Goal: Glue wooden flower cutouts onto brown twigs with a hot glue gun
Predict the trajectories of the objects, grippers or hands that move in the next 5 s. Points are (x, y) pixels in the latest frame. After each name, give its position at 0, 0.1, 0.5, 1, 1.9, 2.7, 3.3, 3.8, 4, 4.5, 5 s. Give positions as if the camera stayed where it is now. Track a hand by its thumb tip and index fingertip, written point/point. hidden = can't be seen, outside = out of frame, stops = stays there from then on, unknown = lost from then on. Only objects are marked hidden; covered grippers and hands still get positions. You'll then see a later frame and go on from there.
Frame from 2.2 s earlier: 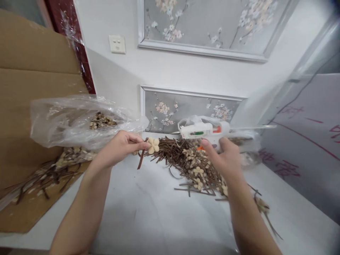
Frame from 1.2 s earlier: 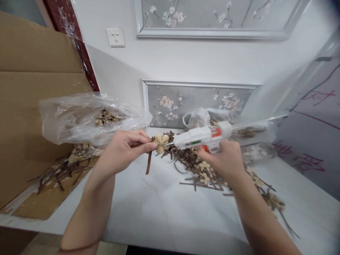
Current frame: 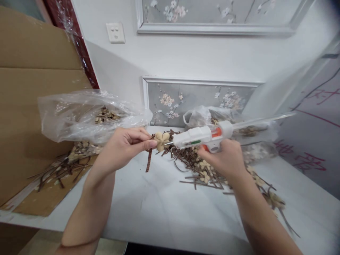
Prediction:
white hot glue gun: (205, 136) (205, 136) (210, 134) (203, 134) (204, 134) (204, 135) (194, 168) (191, 175) stops
right hand: (201, 146)/(217, 154) (201, 147)/(217, 155) (202, 143)/(214, 151) (200, 144)/(211, 150) (201, 144)/(213, 151) (200, 145)/(213, 152) (198, 173)/(199, 173) (210, 174)/(226, 175) (196, 175)/(204, 164) (156, 158)/(159, 160) (174, 147)/(173, 151)

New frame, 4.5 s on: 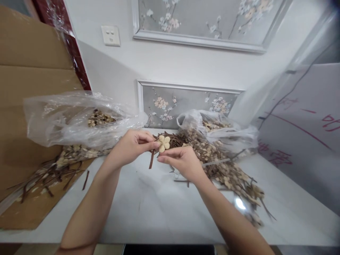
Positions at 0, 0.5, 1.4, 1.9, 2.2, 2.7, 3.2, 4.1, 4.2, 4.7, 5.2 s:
wooden flower on brown twig: (163, 144) (164, 145) (164, 144) (165, 147) (168, 155) (169, 141) stops
left hand: (161, 144)/(160, 149) (162, 145)/(158, 151) (160, 145)/(158, 149) (162, 148)/(160, 152) (166, 153)/(164, 160) (165, 149)/(159, 158) (167, 150)/(165, 154) (166, 150)/(163, 156) (167, 150)/(163, 156) (164, 150)/(160, 154) (162, 147)/(161, 150)
right hand: (158, 159)/(160, 160) (174, 148)/(172, 152) (162, 156)/(164, 159) (179, 131)/(180, 139) (167, 150)/(166, 158) (173, 133)/(167, 140) (171, 135)/(163, 134) unknown

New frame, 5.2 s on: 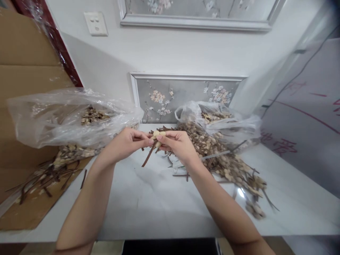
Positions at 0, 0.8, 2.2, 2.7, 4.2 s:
wooden flower on brown twig: (158, 137) (167, 132) (172, 132) (171, 133) (164, 135)
left hand: (153, 142)/(153, 146) (160, 145)/(164, 144) (163, 146)/(169, 142) (165, 139)/(163, 143) (161, 138)/(159, 146)
right hand: (157, 135)/(155, 140) (167, 129)/(163, 138) (171, 131)/(168, 139) (171, 133)/(167, 140) (166, 142)/(159, 137)

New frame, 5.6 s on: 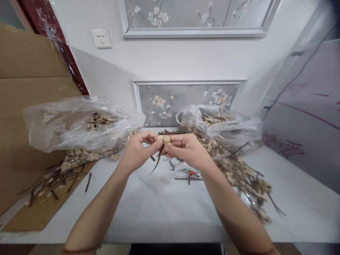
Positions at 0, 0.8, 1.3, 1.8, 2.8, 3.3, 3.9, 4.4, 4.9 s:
wooden flower on brown twig: (164, 140) (158, 135) hidden hidden (146, 180) (146, 180) (140, 166) (158, 136) (159, 136)
left hand: (163, 140)/(159, 145) (157, 138)/(155, 131) (147, 145)/(151, 140) unknown
right hand: (164, 148)/(158, 140) (174, 133)/(179, 121) (184, 122)/(182, 123) (178, 128)/(174, 122) (167, 131)/(161, 140) (152, 163)/(146, 160) (149, 166)/(139, 156) (173, 146)/(165, 133) (169, 142)/(183, 110)

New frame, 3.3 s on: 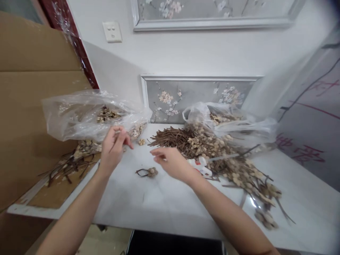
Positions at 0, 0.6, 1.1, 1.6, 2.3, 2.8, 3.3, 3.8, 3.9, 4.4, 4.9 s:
wooden flower on brown twig: (151, 172) (146, 160) (168, 131) (169, 131) (171, 136) (172, 137) (174, 138) (177, 140) (175, 141) (171, 141) (176, 141)
left hand: (125, 131)/(126, 135) (140, 147)/(142, 154) (169, 133)/(167, 143) (167, 135)/(165, 143) (167, 140)/(164, 146) (174, 142)/(170, 130) (169, 136)/(170, 140) (166, 141)/(172, 140) (164, 142)/(170, 143) (167, 145)/(169, 138) (168, 146)/(173, 144)
right hand: (157, 158)/(152, 155) (155, 161)/(145, 150) (180, 142)/(174, 128) (176, 139)/(193, 107) (174, 141)/(184, 116) (177, 140)/(192, 108) (170, 144)/(184, 109) (169, 145)/(184, 110) (169, 146)/(185, 110) stops

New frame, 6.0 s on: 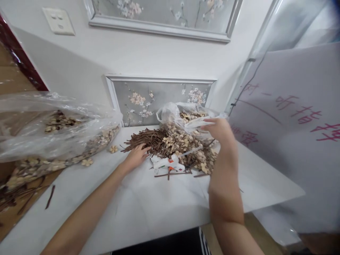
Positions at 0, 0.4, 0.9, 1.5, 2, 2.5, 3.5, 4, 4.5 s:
short brown twig: hidden hidden hidden hidden hidden hidden (135, 136) (147, 139) (149, 138)
left hand: (148, 153)/(151, 148) (148, 155)/(148, 149) (142, 153)/(141, 149) (131, 135)/(132, 137) (128, 131)/(130, 129) (153, 155)/(155, 152) (128, 129)/(131, 129) (145, 144)/(145, 146) (146, 140)/(148, 143)
right hand: (202, 128)/(204, 122) (173, 128)/(171, 122) (154, 143)/(153, 137) (150, 140)/(147, 134) (145, 142)/(140, 133) (154, 133)/(152, 122) (137, 144)/(136, 145) (149, 128)/(149, 127) (152, 125)/(151, 126)

